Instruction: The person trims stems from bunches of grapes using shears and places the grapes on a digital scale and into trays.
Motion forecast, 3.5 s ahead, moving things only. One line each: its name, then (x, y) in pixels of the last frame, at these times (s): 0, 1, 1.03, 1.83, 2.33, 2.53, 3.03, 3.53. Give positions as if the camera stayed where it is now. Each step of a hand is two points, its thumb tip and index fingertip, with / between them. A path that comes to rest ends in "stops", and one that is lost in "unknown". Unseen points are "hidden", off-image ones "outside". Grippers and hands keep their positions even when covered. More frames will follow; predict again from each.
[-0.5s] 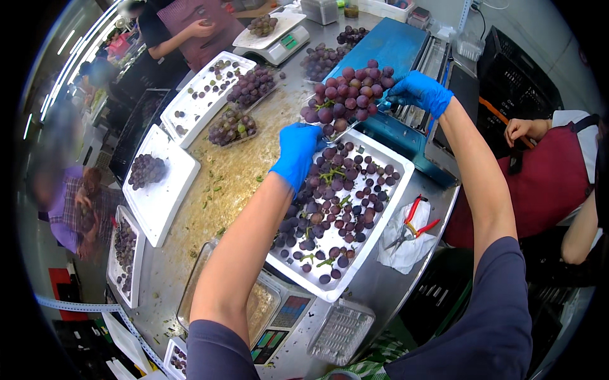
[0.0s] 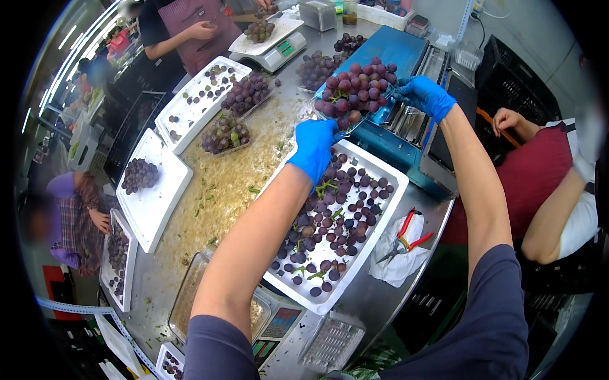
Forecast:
clear plastic tray of red grapes: (355, 93) (332, 117) (332, 117) hidden hidden hidden hidden hidden
red-handled shears: hidden outside outside outside outside (292, 377) outside (294, 378)
left hand: (338, 122)/(337, 123) (271, 356)/(284, 356) (275, 367)/(289, 367) outside outside outside outside outside
right hand: (396, 89)/(392, 86) (333, 366)/(314, 360) (333, 369)/(314, 362) outside outside/(291, 370) (304, 374)/(297, 365) outside/(290, 370) (311, 369)/(290, 362)

